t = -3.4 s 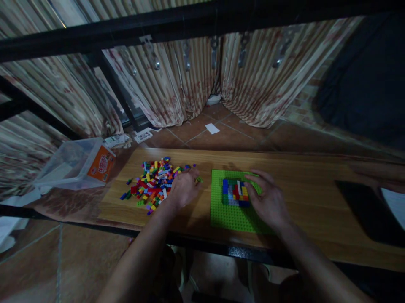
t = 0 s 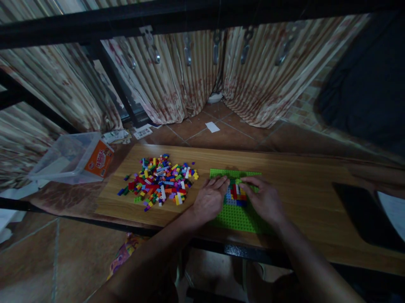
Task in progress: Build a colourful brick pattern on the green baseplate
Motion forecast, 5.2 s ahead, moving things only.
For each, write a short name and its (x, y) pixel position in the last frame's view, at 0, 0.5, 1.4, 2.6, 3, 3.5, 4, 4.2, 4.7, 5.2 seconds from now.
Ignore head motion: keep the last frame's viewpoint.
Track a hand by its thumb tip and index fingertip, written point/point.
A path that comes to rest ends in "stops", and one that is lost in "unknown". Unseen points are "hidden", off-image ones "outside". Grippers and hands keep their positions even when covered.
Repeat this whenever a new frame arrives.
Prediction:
lime green brick: (238, 181) (227, 189) (205, 206) hidden hidden hidden (191, 199) stops
red brick: hidden hidden hidden (217, 195) (237, 183) (229, 185) (229, 185) (229, 185) (231, 185) (233, 186)
left hand: (222, 194)/(230, 183) (218, 187)/(223, 173) (135, 186)/(128, 186) (221, 193)/(223, 189) (215, 184)/(218, 181) (220, 191)/(224, 184) (221, 196)/(228, 187) (222, 197)/(228, 187) (220, 197)/(229, 186) (218, 199)/(229, 187)
right hand: (241, 184)/(239, 182) (231, 187)/(230, 185) (207, 210)/(206, 205) (220, 199)/(215, 194) (239, 185)/(239, 182) (232, 186)/(232, 185) (232, 185)/(229, 189) (231, 186)/(230, 190) (236, 184)/(233, 184) (234, 184)/(235, 185)

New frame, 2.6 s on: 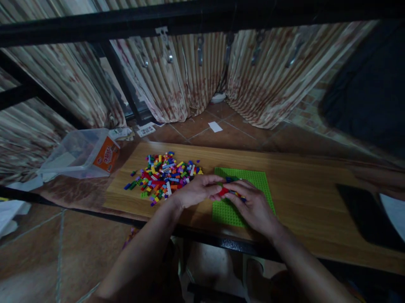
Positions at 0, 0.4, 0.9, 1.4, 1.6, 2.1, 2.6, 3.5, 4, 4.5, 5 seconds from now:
red brick: (223, 192) (242, 181) (233, 183) (233, 183) (234, 183) (235, 183) (237, 184) (236, 182) (233, 185) stops
left hand: (227, 189)/(228, 186) (220, 182)/(223, 179) (224, 188)/(229, 182) (226, 193)/(232, 185) (226, 194)/(232, 185) (224, 194)/(233, 184) (222, 196)/(233, 185) (224, 190)/(232, 181) (222, 184)/(227, 170) (192, 162)/(193, 152) (127, 145)/(125, 139)
right hand: (226, 196)/(221, 190) (244, 183)/(243, 180) (236, 184)/(236, 183) (236, 183)/(233, 187) (236, 184)/(234, 188) (240, 182)/(237, 182) (238, 182)/(239, 184) (241, 180)/(240, 181) (244, 179)/(241, 178) (231, 188)/(227, 185) (205, 204)/(202, 201)

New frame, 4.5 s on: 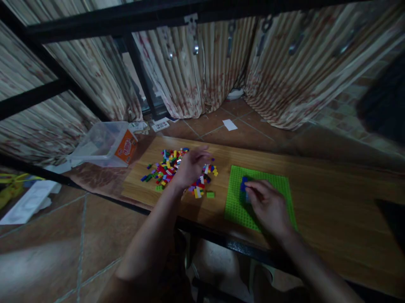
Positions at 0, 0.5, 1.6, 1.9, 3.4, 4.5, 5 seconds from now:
left hand: (208, 159)/(210, 149) (147, 138)/(146, 132) (113, 145)/(110, 140) stops
right hand: (249, 189)/(244, 187) (219, 203)/(215, 200) (188, 187)/(188, 185) (189, 183)/(190, 182) (166, 165)/(166, 164) (187, 173)/(184, 173) (185, 175)/(181, 176)

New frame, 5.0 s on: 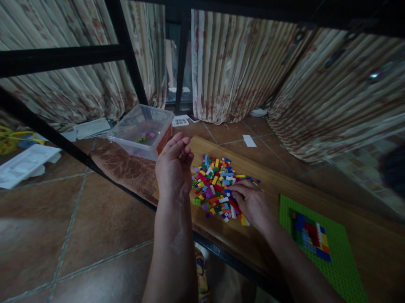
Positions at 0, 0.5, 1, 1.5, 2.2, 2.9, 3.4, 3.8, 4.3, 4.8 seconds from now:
lime green brick: (197, 201) (197, 201) (197, 201) (197, 201) (196, 197) (304, 242) (313, 243) (303, 262) (354, 237) (331, 224)
dark green brick: hidden hidden hidden hidden hidden hidden (189, 181) (190, 180) (271, 195) (304, 214)
dark blue brick: hidden hidden hidden hidden hidden hidden hidden (182, 180) (264, 196) (294, 212)
left hand: (185, 141)/(182, 134) (183, 140)/(180, 134) (177, 141)/(174, 134) (178, 140)/(176, 135) (182, 139)/(179, 134) (207, 141)/(204, 136) (185, 183)/(183, 170) (187, 184)/(186, 177) (286, 208)/(262, 191) (313, 222)/(300, 212)
right hand: (234, 191)/(226, 190) (231, 169)/(229, 165) (233, 187)/(227, 186) (233, 195)/(228, 193) (194, 203)/(193, 200) (301, 245)/(292, 233) (312, 250)/(300, 236) (303, 265)/(288, 253) (354, 240)/(340, 232) (331, 228)/(322, 222)

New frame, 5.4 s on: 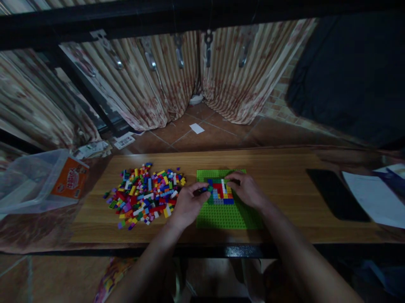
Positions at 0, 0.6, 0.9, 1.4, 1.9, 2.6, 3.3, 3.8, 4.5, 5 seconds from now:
dark green brick: (209, 189) (215, 189) (219, 193) (243, 178) (233, 185) (228, 189) hidden hidden (227, 188) (227, 188)
dark blue brick: (204, 190) (208, 191) (214, 194) (184, 187) (185, 192) (192, 195) stops
left hand: (210, 194)/(211, 186) (213, 195)/(215, 185) (219, 199)/(222, 192) (187, 188)/(192, 188) (184, 195)/(189, 197) (190, 196)/(194, 198) (192, 193)/(194, 195) (186, 188)/(190, 186) (168, 198)/(176, 193) (163, 196)/(171, 193)
right hand: (228, 183)/(224, 182) (226, 185)/(222, 180) (220, 190)/(218, 188) (245, 179)/(245, 175) (235, 189)/(234, 185) (227, 192)/(230, 194) (227, 182)/(232, 175) (227, 183)/(231, 176) (225, 185)/(224, 181) (225, 184)/(223, 184)

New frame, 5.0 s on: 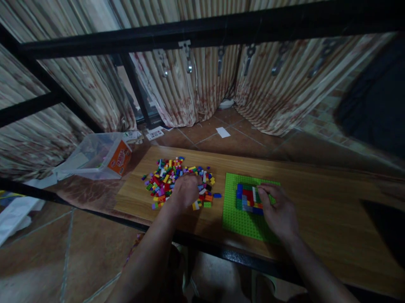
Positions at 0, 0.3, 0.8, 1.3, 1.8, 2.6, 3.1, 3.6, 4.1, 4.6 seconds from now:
long light blue brick: hidden hidden (225, 183) (249, 201) (265, 197) (263, 199) stops
left hand: (194, 188)/(200, 187) (195, 185)/(199, 185) (229, 183)/(228, 176) (249, 200)/(249, 197) (237, 195)/(239, 194) (234, 196)/(236, 194) (235, 197)/(237, 195) (232, 195)/(235, 194) (220, 186)/(224, 185) (201, 202)/(209, 201)
right hand: (261, 190)/(257, 190) (264, 189)/(259, 190) (255, 194)/(250, 189) (256, 204)/(249, 202) (267, 198)/(264, 201) (265, 194)/(262, 201) (262, 194)/(261, 200) (264, 198)/(261, 200) (261, 202)/(261, 200) (266, 196)/(266, 203)

